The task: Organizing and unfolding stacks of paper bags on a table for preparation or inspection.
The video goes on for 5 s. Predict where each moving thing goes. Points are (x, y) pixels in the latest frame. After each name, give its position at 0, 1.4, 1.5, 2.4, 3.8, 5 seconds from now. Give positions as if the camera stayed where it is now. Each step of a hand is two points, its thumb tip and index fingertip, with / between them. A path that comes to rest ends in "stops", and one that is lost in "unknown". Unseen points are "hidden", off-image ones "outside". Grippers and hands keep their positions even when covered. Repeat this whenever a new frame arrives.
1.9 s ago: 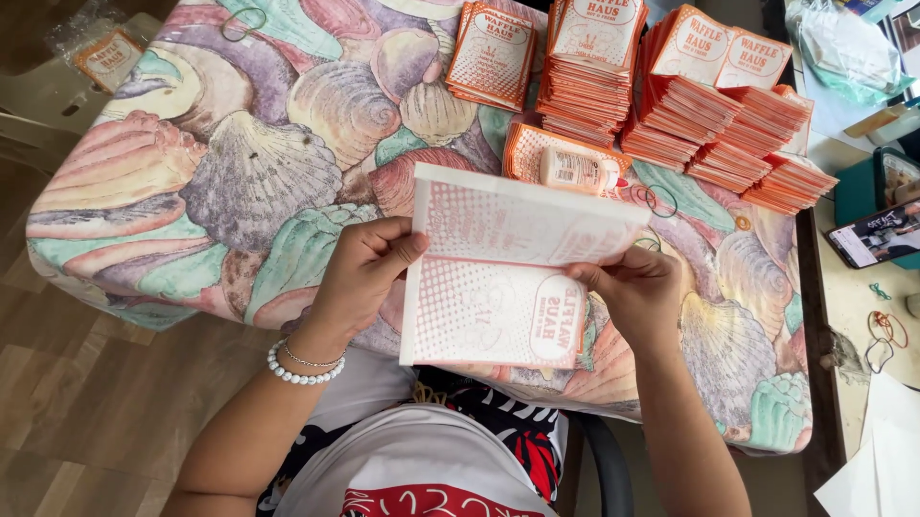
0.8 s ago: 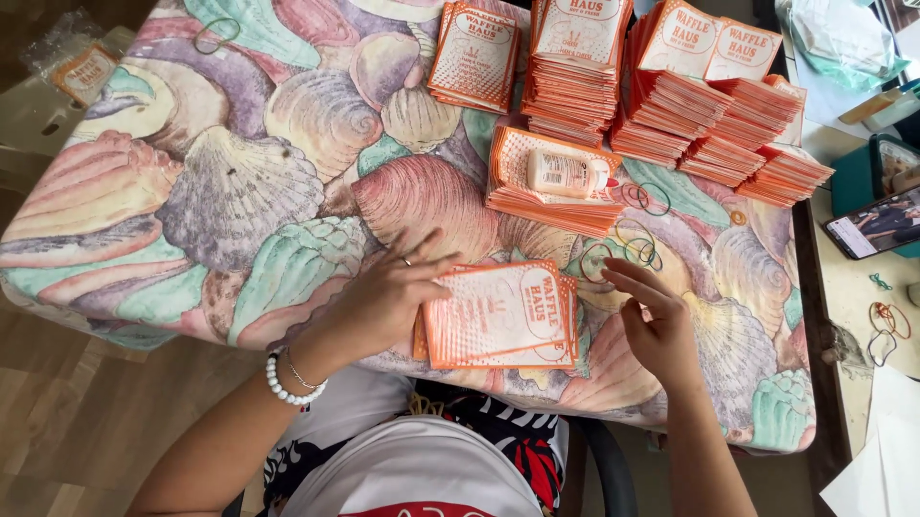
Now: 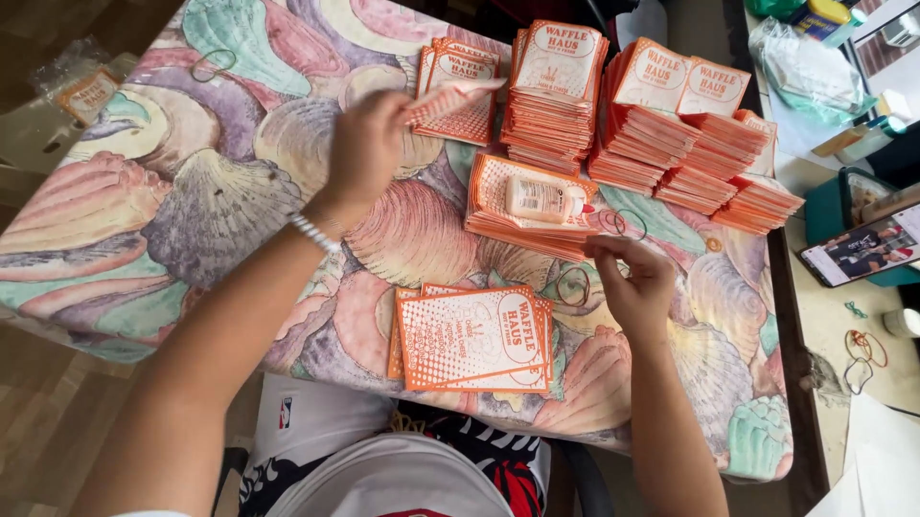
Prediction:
Waffle Haus paper bag: (448, 101) (443, 338) (447, 324) (430, 324) (485, 347) (473, 328)
left hand: (410, 113)/(414, 105) (403, 312)/(394, 290) (394, 305)/(382, 286) (377, 313)/(363, 293) (433, 367)/(452, 354) (443, 146)/(449, 105)
right hand: (598, 249)/(587, 244) (534, 302)/(528, 303) (535, 286)/(530, 299) (513, 310)/(523, 321) (574, 366)/(606, 303) (571, 268)/(573, 255)

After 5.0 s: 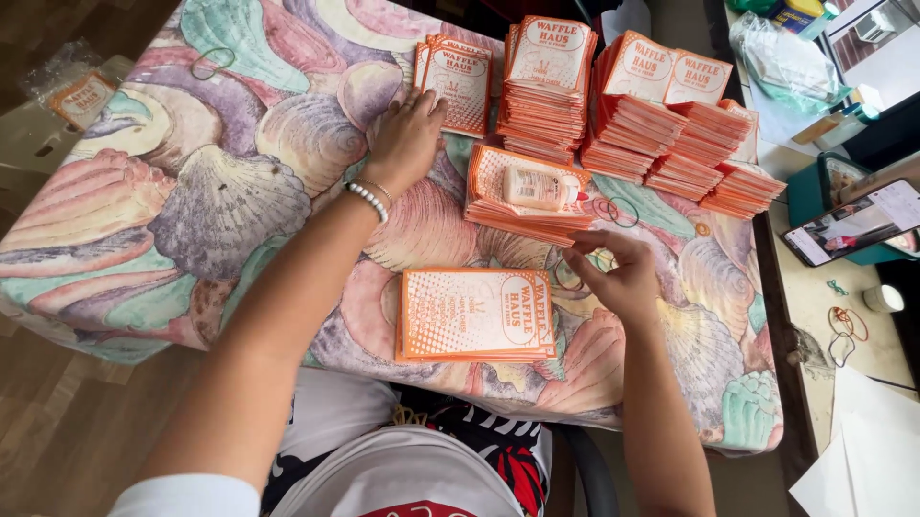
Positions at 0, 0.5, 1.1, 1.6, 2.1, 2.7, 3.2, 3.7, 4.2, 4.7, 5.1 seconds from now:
Waffle Haus paper bag: (457, 89) (450, 119) (470, 296) (358, 240) (423, 265) (478, 290) (414, 240) (480, 319) (480, 319) hidden hidden
Waffle Haus paper bag: hidden hidden (446, 98) (446, 98) (446, 98) (446, 98) (446, 98) (446, 98) (443, 91) (459, 294) (472, 321)
left hand: (440, 141)/(445, 101) (401, 142)/(385, 127) (398, 253)/(402, 247) (288, 213)/(293, 214) (351, 216)/(351, 225) (399, 256)/(400, 264) (325, 244)/(334, 241) (444, 243)/(466, 250) (407, 109)/(410, 121) (389, 279)/(371, 262) (402, 291)/(411, 288)
right hand: (568, 252)/(570, 240) (593, 246)/(596, 234) (545, 267)/(548, 272) (571, 277)/(572, 276) (531, 282)/(544, 233) (555, 271)/(558, 270) (591, 302)/(574, 298) (549, 351)/(569, 301) (569, 320)/(567, 297) (549, 297)/(575, 246) (530, 302)/(547, 300)

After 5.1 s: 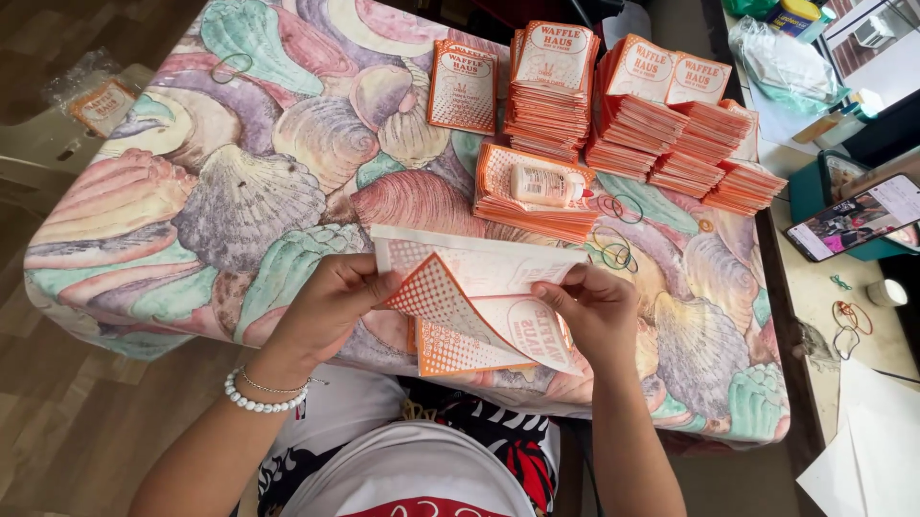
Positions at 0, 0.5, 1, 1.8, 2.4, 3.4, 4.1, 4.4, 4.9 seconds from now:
Waffle Haus paper bag: (482, 299) (476, 286) (474, 304) (304, 232) (490, 302) (333, 248) (338, 259) (420, 287) (483, 283)
left hand: (414, 273)/(422, 271) (401, 269)/(415, 261) (391, 268)/(405, 263) (219, 217)/(221, 213) (408, 276)/(416, 254) (274, 252)/(258, 231) (261, 231)/(249, 218) (320, 249)/(333, 248) (427, 213)/(452, 231)
right hand: (537, 288)/(553, 286) (532, 275)/(536, 281) (535, 283)/(540, 286) (588, 294)/(599, 320) (575, 279)/(573, 286) (560, 308)/(518, 294) (556, 297)/(552, 293) (579, 367)/(540, 292) (520, 365)/(547, 275)

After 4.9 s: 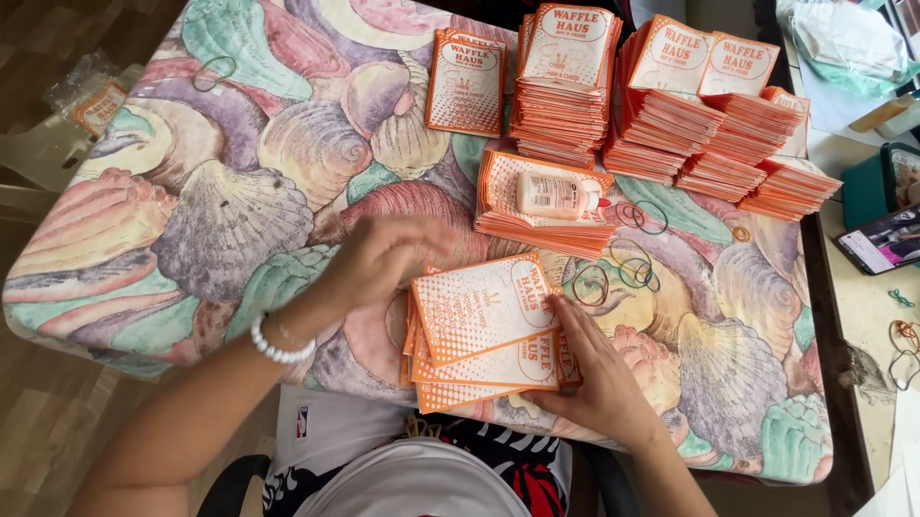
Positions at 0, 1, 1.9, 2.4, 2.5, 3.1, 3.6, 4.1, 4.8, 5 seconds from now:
Waffle Haus paper bag: (467, 85) (442, 267) (322, 222) (423, 295) (456, 291) (357, 257) (489, 313) (489, 313) hidden hidden
Waffle Haus paper bag: hidden (464, 83) (464, 83) (464, 83) (464, 83) (464, 83) (464, 83) (451, 80) (477, 301) (476, 308)
left hand: (419, 235)/(446, 255) (351, 231)/(336, 224) (244, 212)/(238, 207) (330, 249)/(321, 243) (354, 255)/(354, 246) (261, 245)/(270, 246) (430, 230)/(461, 223) (428, 122)/(435, 120) (391, 280)/(394, 266) (390, 264)/(400, 253)
right hand: (524, 397)/(555, 300) (578, 337)/(622, 240) (587, 285)/(586, 289) (526, 305)/(556, 235) (534, 257)/(546, 259) (576, 313)/(549, 309) (652, 295)/(632, 274) (645, 292)/(631, 285) (540, 268)/(554, 262) (541, 267)/(545, 281)

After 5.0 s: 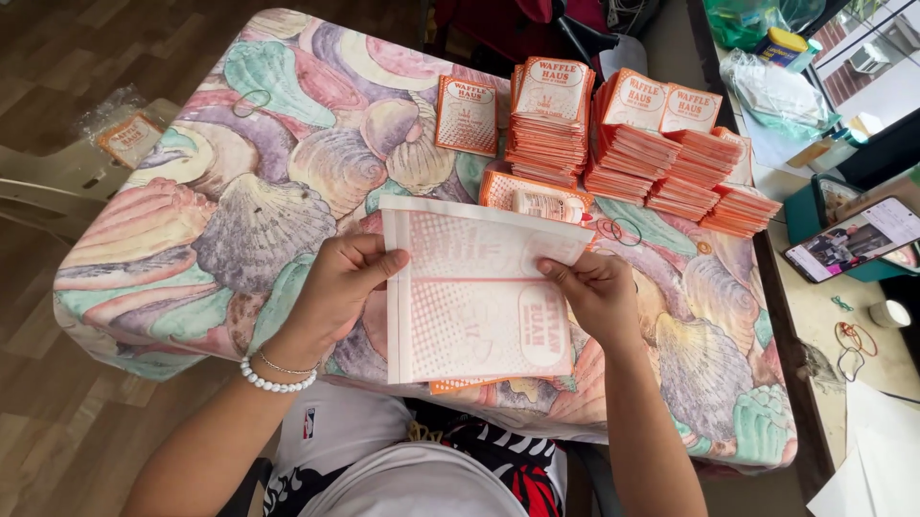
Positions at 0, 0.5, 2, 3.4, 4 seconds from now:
Waffle Haus paper bag: (480, 290) (382, 234) (495, 315) (494, 318) hidden
Waffle Haus paper bag: (467, 116) (467, 116) (467, 116) (466, 229) (468, 260)
left hand: (406, 255)/(414, 248) (323, 211)/(327, 207) (425, 277)/(440, 279) (382, 211)/(383, 208) (386, 221)/(391, 223)
right hand: (533, 261)/(537, 273) (558, 276)/(558, 273) (573, 311)/(557, 309) (526, 221)/(541, 218) (537, 228)/(545, 234)

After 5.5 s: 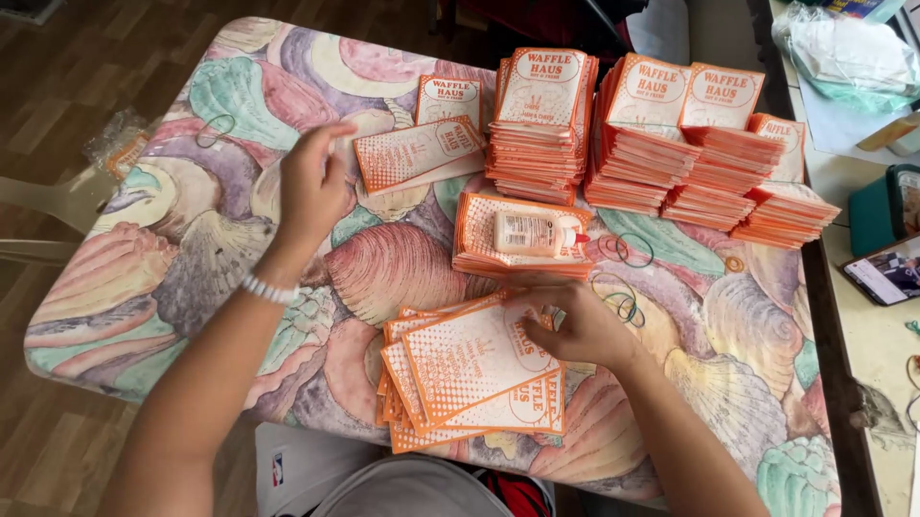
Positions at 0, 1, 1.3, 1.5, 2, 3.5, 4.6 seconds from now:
stack of orange and white paper bags: (474, 373) (465, 401) (446, 387) (410, 384) (409, 388) (432, 381) (438, 376)
left hand: (334, 161)/(358, 133) (429, 401)/(391, 309) (416, 390)/(380, 307) (405, 380)/(386, 323) (396, 385)/(374, 334) (407, 402)/(407, 344) (407, 402)/(402, 346)
right hand: (528, 318)/(504, 310) (478, 387)/(470, 333) (478, 363)/(481, 336) (468, 366)/(470, 339) (477, 376)/(440, 339) (598, 376)/(530, 289) (586, 347)/(592, 277)

